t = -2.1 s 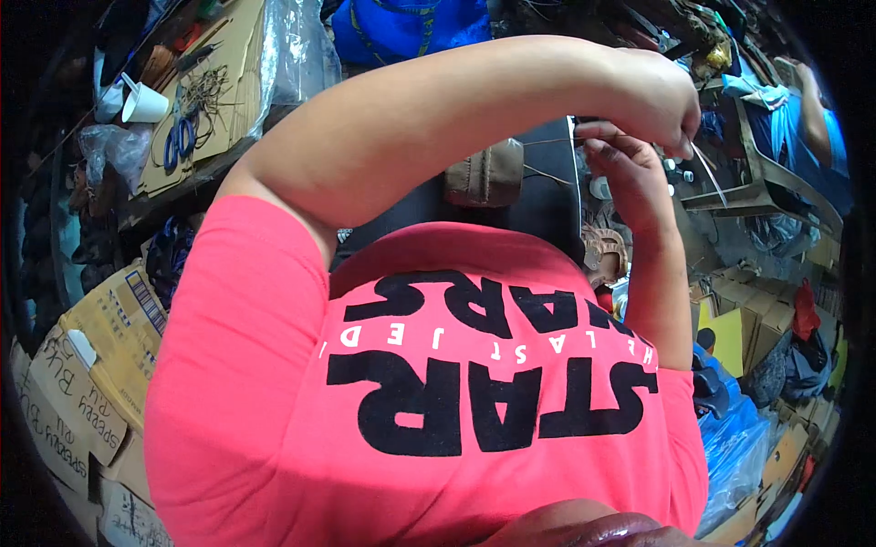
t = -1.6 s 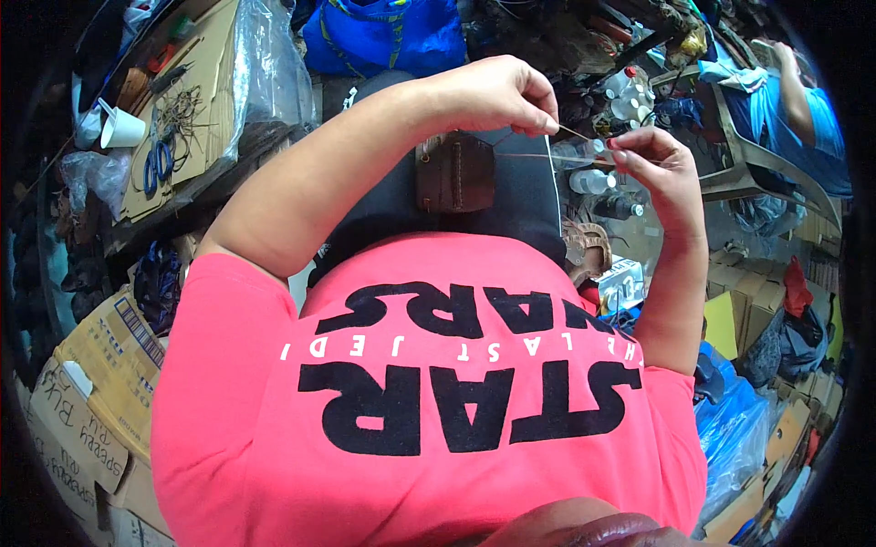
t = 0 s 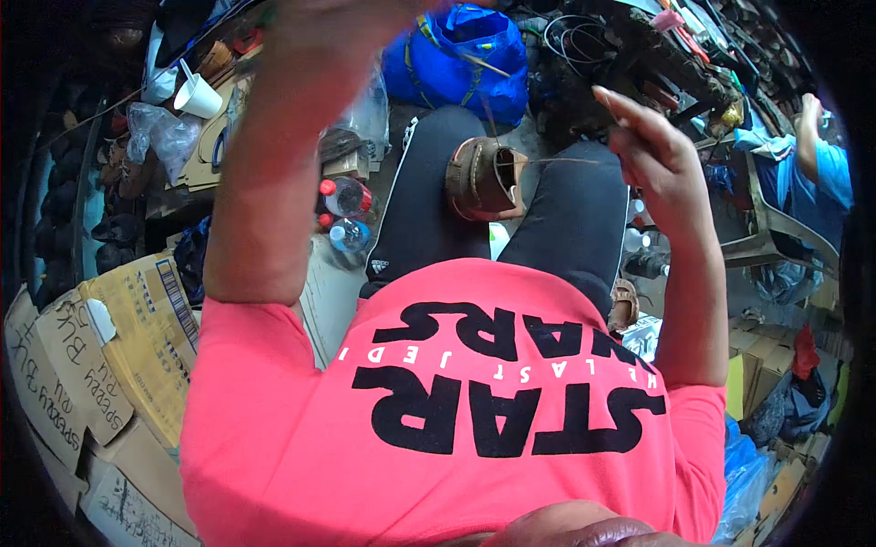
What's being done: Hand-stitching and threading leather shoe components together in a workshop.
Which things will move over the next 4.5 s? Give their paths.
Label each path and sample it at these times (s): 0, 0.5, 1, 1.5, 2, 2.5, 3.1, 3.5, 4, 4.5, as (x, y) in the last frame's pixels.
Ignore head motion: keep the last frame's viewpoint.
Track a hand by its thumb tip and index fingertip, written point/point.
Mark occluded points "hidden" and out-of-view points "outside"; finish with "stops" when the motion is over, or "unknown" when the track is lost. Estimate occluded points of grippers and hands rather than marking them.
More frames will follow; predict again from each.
stitched brown leather shoe upper: (485, 179) (485, 179) (485, 179) (485, 179) (491, 192) (517, 214) stops
blue-handled scissors: (222, 144) (222, 144) (222, 144) (222, 144) (222, 144) (222, 144) (221, 124) (194, 107) (628, 143) (717, 193)
brown thread with needles: (554, 160) (636, 158) (616, 106) (500, 114) (431, 107) (576, 220) (576, 220) (576, 220) (576, 220) (584, 223)
left hand: outside (616, 172)/(617, 169) (606, 81)/(619, 89) (424, 6)/(419, 19) (329, 13)/(334, 26) (329, 35)/(330, 30) (225, 128)/(206, 124) (193, 114)/(208, 97) (602, 153)/(594, 90) (560, 227)/(549, 203)
right hand: (616, 146)/(596, 106) (673, 145)/(658, 136) (632, 116)/(633, 100) (617, 148)/(588, 154) (539, 221)/(540, 230) (695, 201)/(672, 208) (688, 182)/(673, 177) (634, 172)/(622, 163) (616, 149)/(598, 122) (707, 207)/(694, 188)

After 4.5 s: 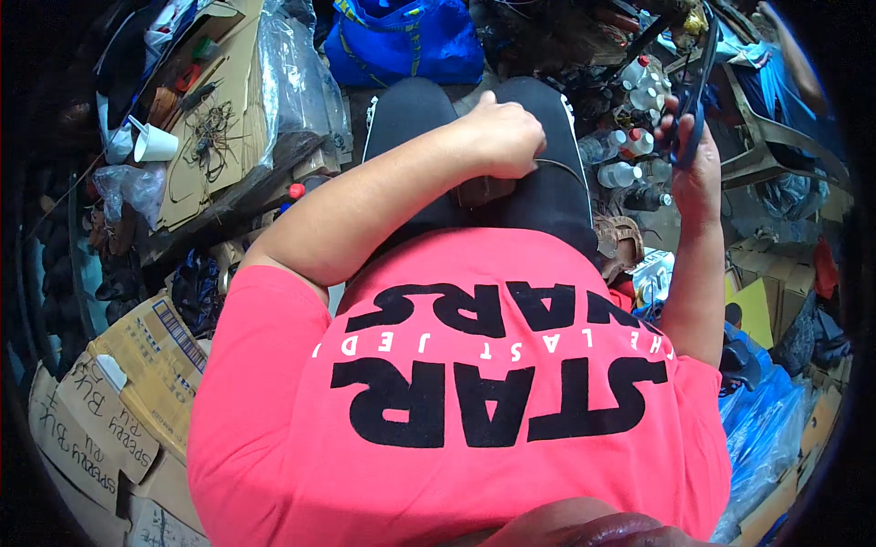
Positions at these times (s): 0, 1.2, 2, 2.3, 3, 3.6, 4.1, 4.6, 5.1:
stitched brown leather shoe upper: (485, 186) (485, 186) (485, 186) (485, 186) (485, 186) (483, 162) (540, 131) (543, 151) (686, 188)
blue-handled scissors: (693, 103) (560, 166) (589, 140) (590, 112) hidden hidden (188, 179) stops
brown thread with needles: (554, 164) (617, 93) hidden hidden hidden hidden hidden hidden hidden
left hand: (531, 174)/(514, 152) (615, 81)/(591, 104) (188, 91)/(185, 97) (190, 120)/(186, 116) (307, 92)/(305, 72) (199, 131)/(173, 132) (483, 104)/(484, 86) (497, 118)/(499, 98) (453, 100)/(452, 74)
right hand: (686, 121)/(669, 104) (557, 207)/(576, 164) (600, 173)/(610, 154) (595, 144)/(591, 121) (475, 120)/(459, 89) (514, 188)/(479, 141) (593, 221)/(622, 169) (545, 143)/(547, 133) (708, 177)/(702, 164)

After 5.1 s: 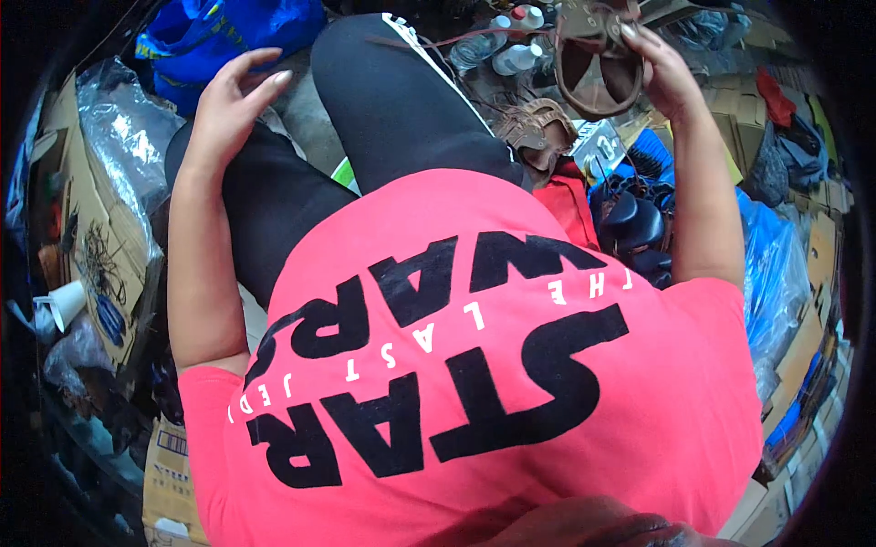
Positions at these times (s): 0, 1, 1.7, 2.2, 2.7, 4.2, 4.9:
unstitched brown leather shoe upper: hidden hidden hidden hidden (248, 59) (138, 49) outside
tan waxed thread with needles: hidden hidden hidden hidden hidden (124, 61) outside
left hand: (289, 76)/(277, 48) (171, 57)/(164, 47) (228, 81)/(213, 99) (232, 63)/(218, 53) (227, 81)/(223, 64) (92, 132)/(82, 87) (336, 54)/(268, 29)
right hand: (622, 35)/(608, 22) outside outside/(297, 3) (293, 0)/(290, 1) outside (239, 8)/outside (354, 63)/(360, 5)

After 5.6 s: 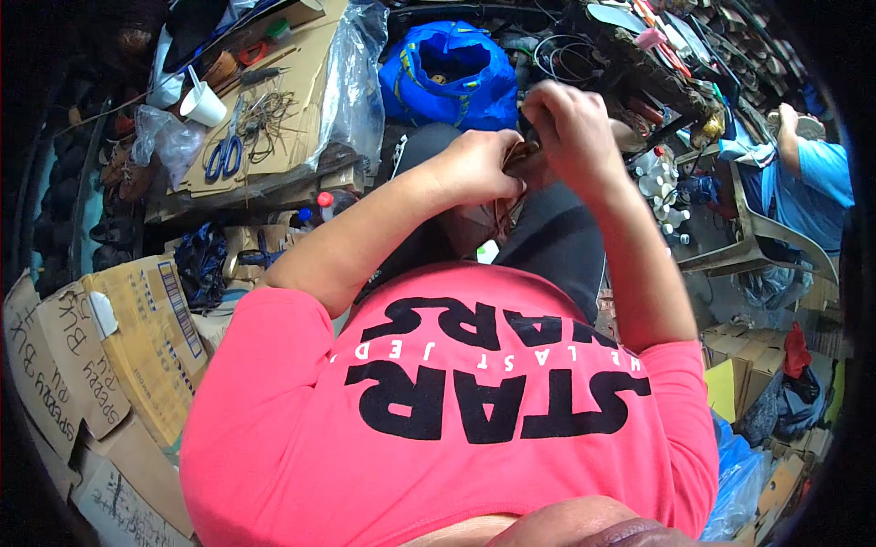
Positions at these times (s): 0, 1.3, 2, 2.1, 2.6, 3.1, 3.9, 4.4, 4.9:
unstitched brown leather shoe upper: (520, 178) (434, 123) (456, 126) (455, 126) (437, 102) (464, 118) (465, 123) (456, 71) (490, 42)
tan waxed thread with needles: hidden (452, 57) (459, 81) (460, 83) (433, 50) (479, 75) (490, 77) (500, 59) (521, 41)
left hand: (523, 182)/(522, 151) (428, 103)/(471, 120) (427, 96)/(464, 101) (426, 94)/(463, 98) (410, 79)/(447, 84) (437, 80)/(475, 92) (438, 97)/(489, 118) (440, 93)/(419, 70) (458, 67)/(450, 27)
right hand: (534, 107)/(534, 106) (476, 100)/(472, 69) (482, 114)/(483, 116) (486, 115)/(486, 117) (490, 145)/(494, 141) (569, 122)/(534, 77) (510, 109)/(484, 87) (650, 126)/(633, 132) (629, 125)/(640, 100)

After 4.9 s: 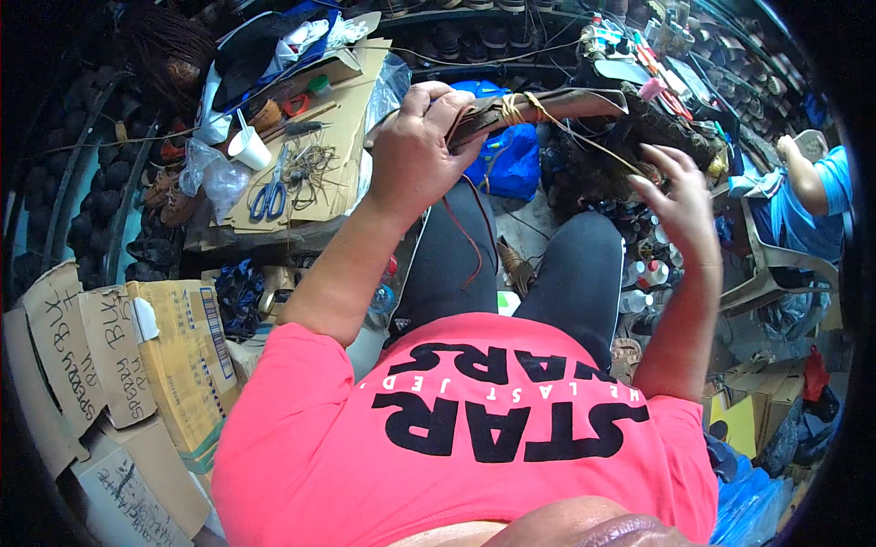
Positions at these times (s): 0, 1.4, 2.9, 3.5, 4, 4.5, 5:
unstitched brown leather shoe upper: (506, 114) (546, 232) (547, 249) (551, 251) (550, 221) (536, 239) (553, 233)
tan waxed thread with needles: (534, 109) (568, 234) (587, 257) (472, 187) (567, 255) stops
left hand: (480, 136)/(472, 101) (531, 300)/(559, 272) (560, 197)/(565, 205) (375, 127)/(384, 146) (537, 295)/(559, 223) (529, 307)/(532, 232) (548, 287)/(544, 222)
right hand: (632, 179)/(642, 154) (735, 327)/(743, 320) (592, 234)/(583, 232) (586, 228)/(586, 234) (553, 232)/(550, 235) (550, 236)/(555, 240) (572, 215)/(573, 214)

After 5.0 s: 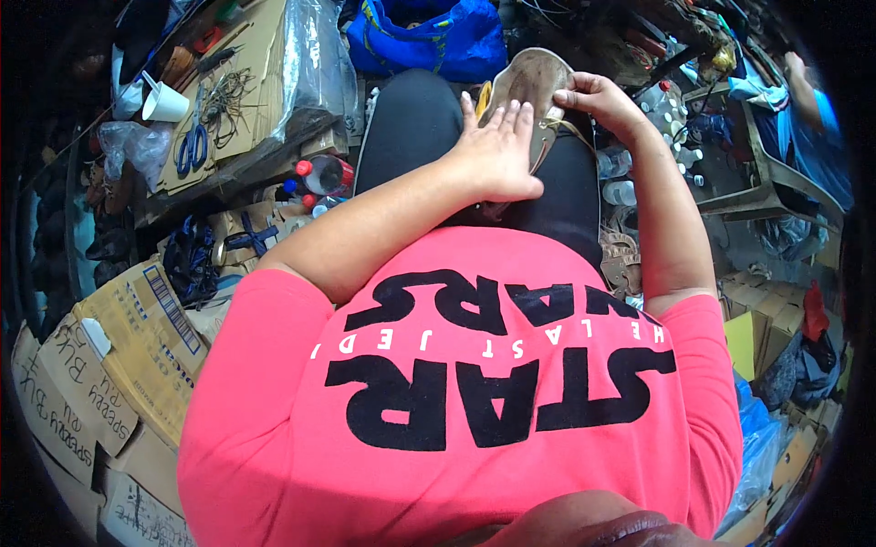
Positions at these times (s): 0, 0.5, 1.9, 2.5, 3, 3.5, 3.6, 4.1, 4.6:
unstitched brown leather shoe upper: (527, 116) (515, 130) (496, 143) (496, 143) (496, 143) (496, 143) (496, 143) (496, 143) (498, 159)
tan waxed thread with needles: (571, 130) (571, 130) (575, 145) (514, 145) (522, 168) (486, 131) (515, 138) (505, 131) (511, 133)
left hand: (527, 180)/(515, 104) (511, 193)/(491, 127) unknown
right hand: (550, 94)/(550, 94) (528, 106)/(535, 103) unknown

